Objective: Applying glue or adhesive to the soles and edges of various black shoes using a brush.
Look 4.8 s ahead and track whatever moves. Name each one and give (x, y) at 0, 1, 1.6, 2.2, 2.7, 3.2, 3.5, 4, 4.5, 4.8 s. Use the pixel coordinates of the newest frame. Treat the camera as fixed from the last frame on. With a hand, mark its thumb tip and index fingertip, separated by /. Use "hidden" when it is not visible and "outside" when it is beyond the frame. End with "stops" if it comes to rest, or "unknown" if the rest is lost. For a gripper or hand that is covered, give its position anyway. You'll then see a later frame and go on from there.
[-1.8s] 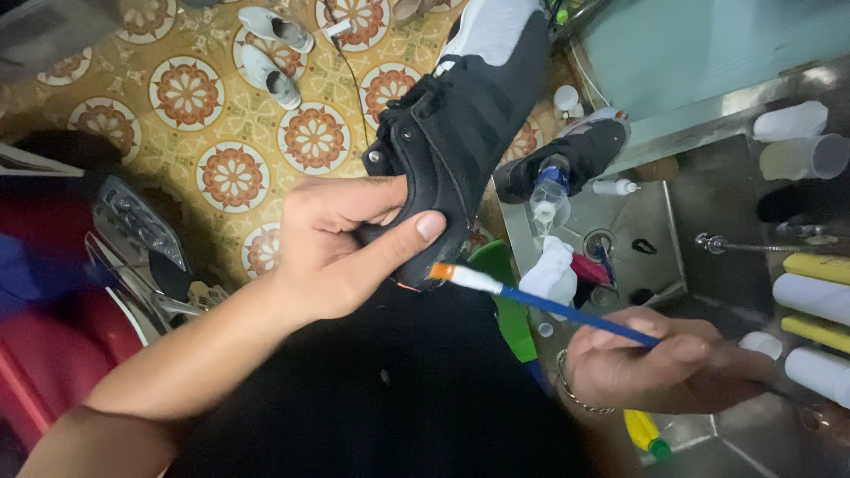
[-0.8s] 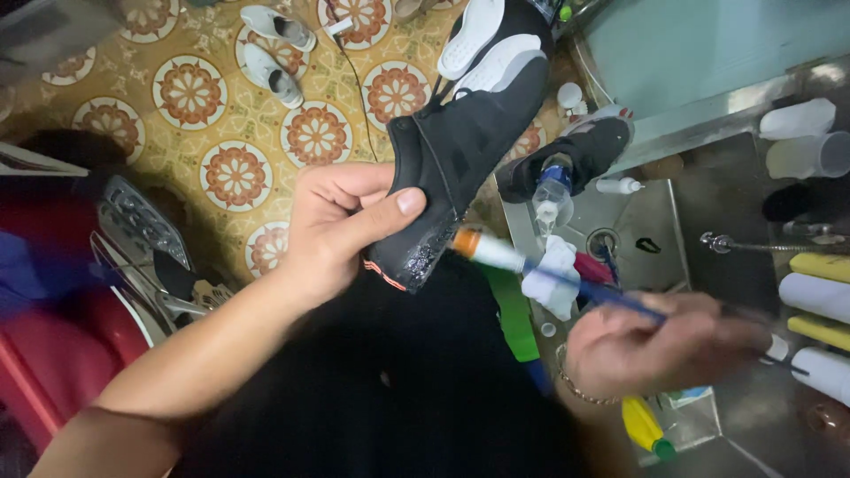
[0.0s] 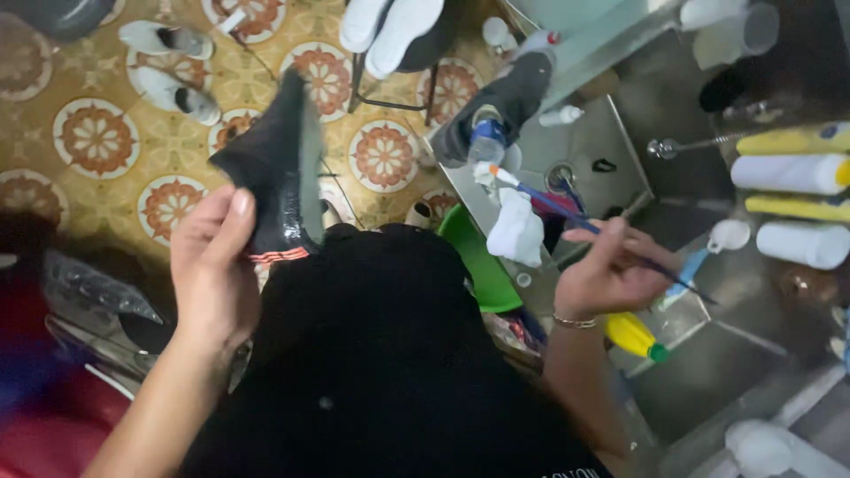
black sneaker upper with grey toe: (276, 173) (294, 207) (311, 141) (317, 134) (322, 171) (328, 193) (325, 199) (319, 204) (325, 211) (321, 223)
blue-handled paintbrush: (591, 230) (494, 221) (535, 231) (537, 236) (572, 236) (531, 235) (525, 252) (541, 232) (542, 240) (531, 269)
left hand: (250, 202)/(268, 206) (295, 284)/(294, 226) (308, 267)/(306, 242) (321, 258)/(318, 224) (312, 199)/(324, 184) (325, 208)/(338, 201) (323, 213)/(339, 204) (324, 222)/(336, 218) (316, 212)/(326, 216) (308, 194)/(330, 201)
right hand: (622, 221)/(637, 236) (489, 204)/(484, 194) (549, 240)/(565, 250) (557, 247)/(581, 256) (623, 254)/(630, 251) (590, 235)/(602, 231) (582, 246)/(606, 229) (600, 235)/(624, 219) (599, 236)/(622, 224) (579, 258)/(613, 245)

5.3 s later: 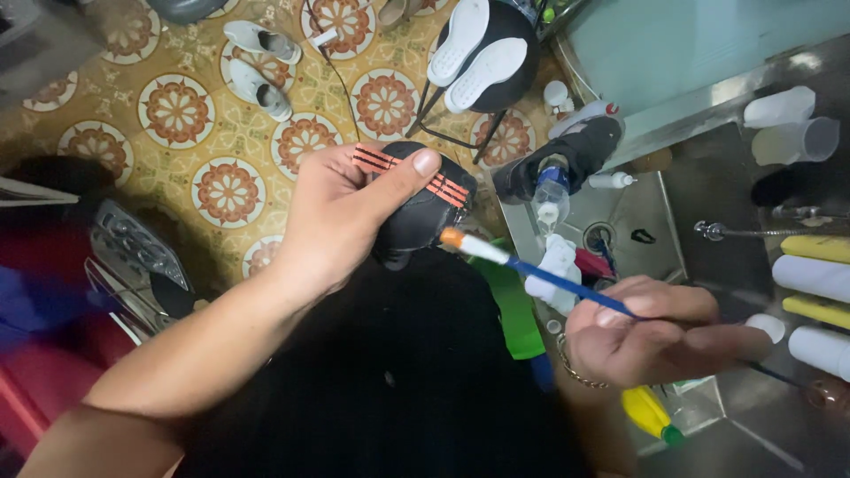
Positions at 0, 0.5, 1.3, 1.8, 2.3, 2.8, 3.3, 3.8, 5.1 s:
black sneaker upper with grey toe: (422, 203) (419, 201) (421, 201) (416, 141) (391, 143) (397, 224) (381, 222) (389, 221) (393, 213)
blue-handled paintbrush: (611, 304) (605, 294) (593, 287) (652, 255) (621, 235) (622, 209) (657, 242) (661, 241) (606, 261)
left hand: (426, 161)/(435, 188) (423, 163)/(432, 182) (420, 162)/(435, 186) (418, 217)/(422, 151) (388, 123)/(364, 130) (444, 149)/(426, 180) (426, 145)/(404, 188) (426, 137)/(415, 180) (418, 113)/(413, 157)
right hand: (654, 316)/(670, 312) (623, 303)/(647, 300) (645, 287)/(676, 282) (694, 266)/(711, 265) (685, 238)/(669, 245) (712, 193)/(735, 189) (745, 228)/(798, 218) (744, 246)/(787, 243) (688, 266)/(714, 270)

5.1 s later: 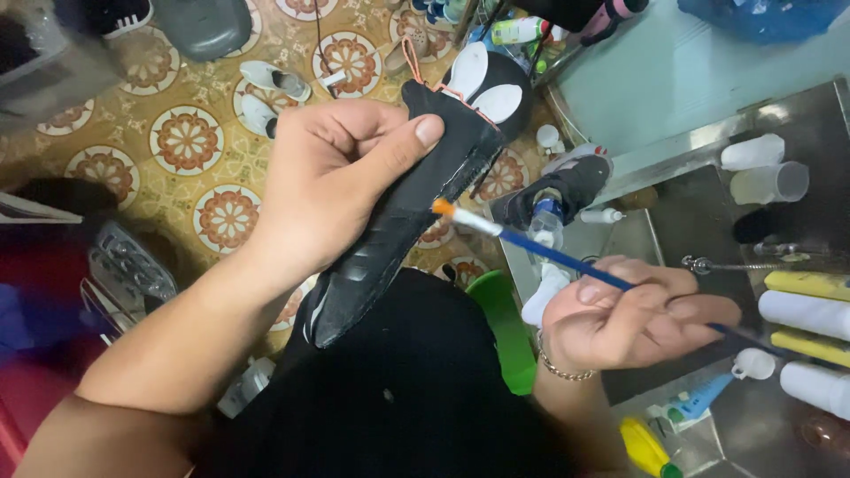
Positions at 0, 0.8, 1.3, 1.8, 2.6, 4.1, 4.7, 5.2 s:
black sneaker upper with grey toe: (402, 216) (399, 213) (408, 236) (401, 243) (399, 238) (323, 116) (323, 105) (375, 81)
blue-handled paintbrush: (598, 275) (569, 283) (557, 228) (555, 212) (602, 246) (550, 287) (564, 288) (613, 321)
left hand: (429, 129)/(422, 168) (409, 103)/(429, 134) (420, 102)/(460, 125) (421, 105)/(458, 128) (429, 113)/(457, 134) (332, 156)/(311, 133) (339, 148)/(316, 133) (355, 85)/(355, 69)
right hand: (673, 279)/(696, 283) (621, 274)/(637, 284) (621, 224)/(634, 233) (606, 221)/(639, 227) (640, 259)/(674, 278) (546, 273)/(550, 272) (561, 276)/(566, 277) (622, 331)/(637, 342)

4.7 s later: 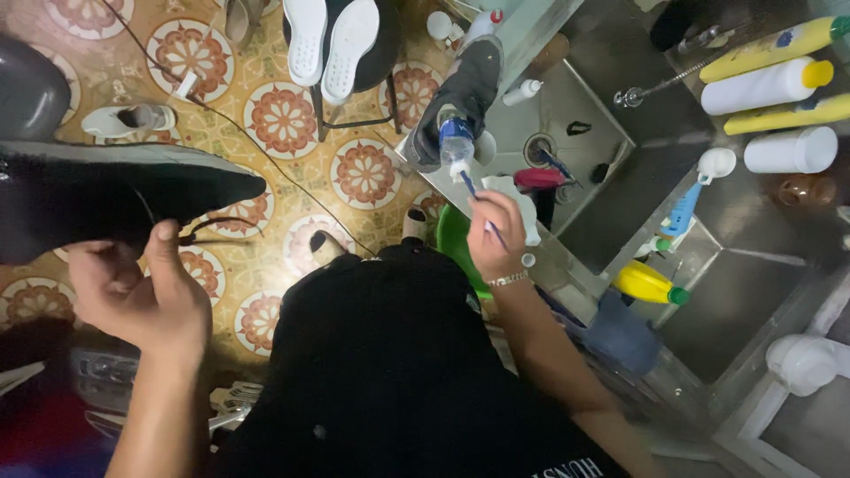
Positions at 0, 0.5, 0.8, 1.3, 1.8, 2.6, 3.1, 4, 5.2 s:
black sneaker upper with grey toe: (106, 193) (131, 140) (216, 136) (291, 165) (281, 176) (237, 192) (216, 197) (217, 221) (225, 230)
blue-handled paintbrush: (482, 210) (541, 214) (542, 217) (549, 223) (481, 241) (448, 293) (456, 290) (464, 279) (460, 299)
left hand: (163, 222)/(124, 225) (108, 161)/(96, 143) (165, 121)/(167, 104) (253, 116)/(269, 97) (238, 119)/(262, 88) (179, 147)/(204, 111) (154, 162)/(173, 117) (144, 175)/(172, 133) (164, 185)/(187, 150)
right hand: (474, 200)/(477, 200) (552, 218)/(570, 221) (555, 220)/(571, 223) (605, 235)/(621, 230) (541, 239)/(551, 232) (477, 262)/(493, 258) (489, 270)/(500, 280) (492, 272)/(509, 262) (487, 270)/(520, 292)

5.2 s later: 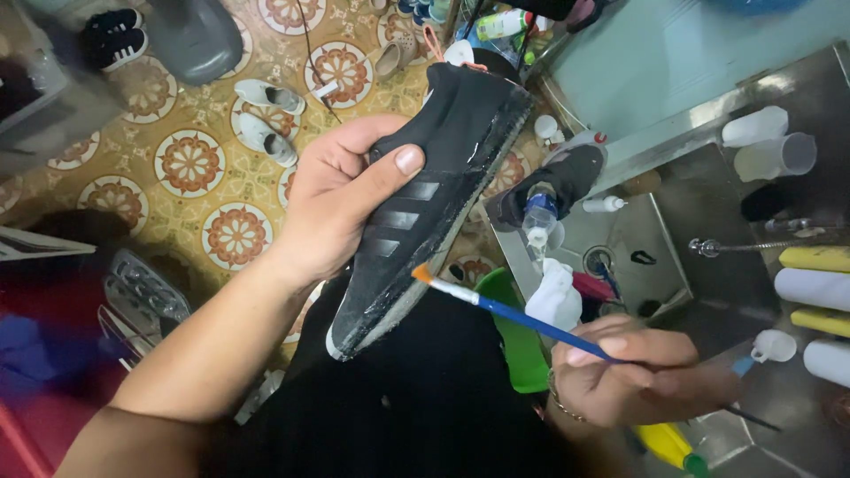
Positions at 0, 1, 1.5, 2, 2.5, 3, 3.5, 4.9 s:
black sneaker upper with grey toe: (425, 206) (418, 193) (400, 165) (418, 171) (374, 137) (349, 148) (347, 156) (433, 218)
blue-handled paintbrush: (584, 347) (573, 305) (591, 305) (544, 273) (646, 287) (578, 303) (541, 279) (640, 338)
left hand: (412, 156)/(433, 140) (403, 139)/(423, 122) (382, 110)/(399, 100) (404, 117)/(417, 105) (357, 108)/(357, 95) (354, 174)/(344, 154) (353, 178)/(343, 155) (429, 189)/(430, 191)
right hand: (608, 336)/(667, 358) (594, 329)/(624, 325) (644, 312)/(646, 314) (611, 284)/(618, 289) (664, 303)/(673, 302) (577, 306)/(590, 316) (539, 264)/(540, 255) (681, 360)/(687, 366)

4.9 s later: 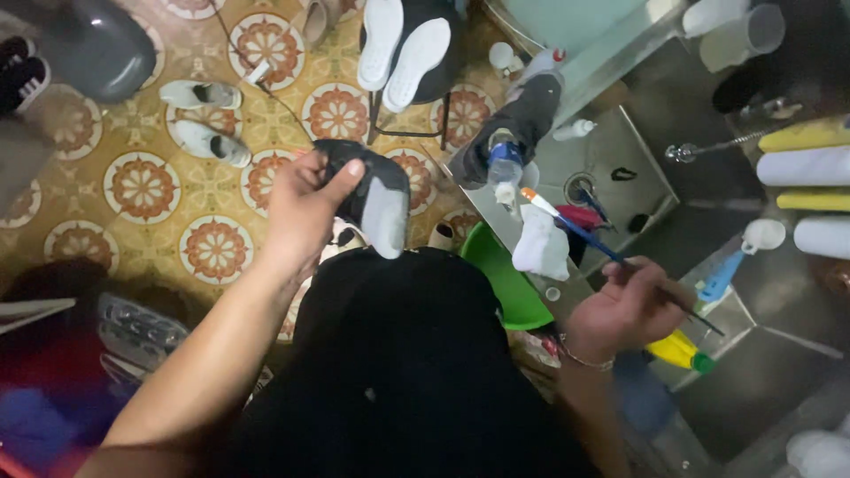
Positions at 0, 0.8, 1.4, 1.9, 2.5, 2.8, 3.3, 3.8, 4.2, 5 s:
black sneaker upper with grey toe: (372, 193) (384, 200) (371, 200) (365, 196) (354, 189) (355, 190) (359, 191) (360, 191) (360, 190) (363, 207)
blue-handled paintbrush: (611, 255) (542, 227) (538, 242) (559, 260) (567, 259) (565, 261) (568, 260) (554, 266) (561, 281) (495, 225)
left hand: (357, 164)/(360, 165) (368, 170)/(374, 163) (353, 171)/(356, 162) (348, 169)/(347, 153) (341, 162)/(337, 165) (340, 162)/(339, 164) (340, 162)/(342, 163) (340, 163)/(342, 164) (337, 163)/(339, 163) (349, 168)/(361, 182)
right hand: (654, 267)/(661, 270) (612, 226)/(613, 217) (613, 225)/(608, 220) (625, 242)/(619, 240) (625, 266)/(641, 252) (614, 270)/(636, 259) (625, 255)/(642, 250) (613, 263)/(636, 241) (600, 289)/(626, 270) (560, 228)/(576, 228)

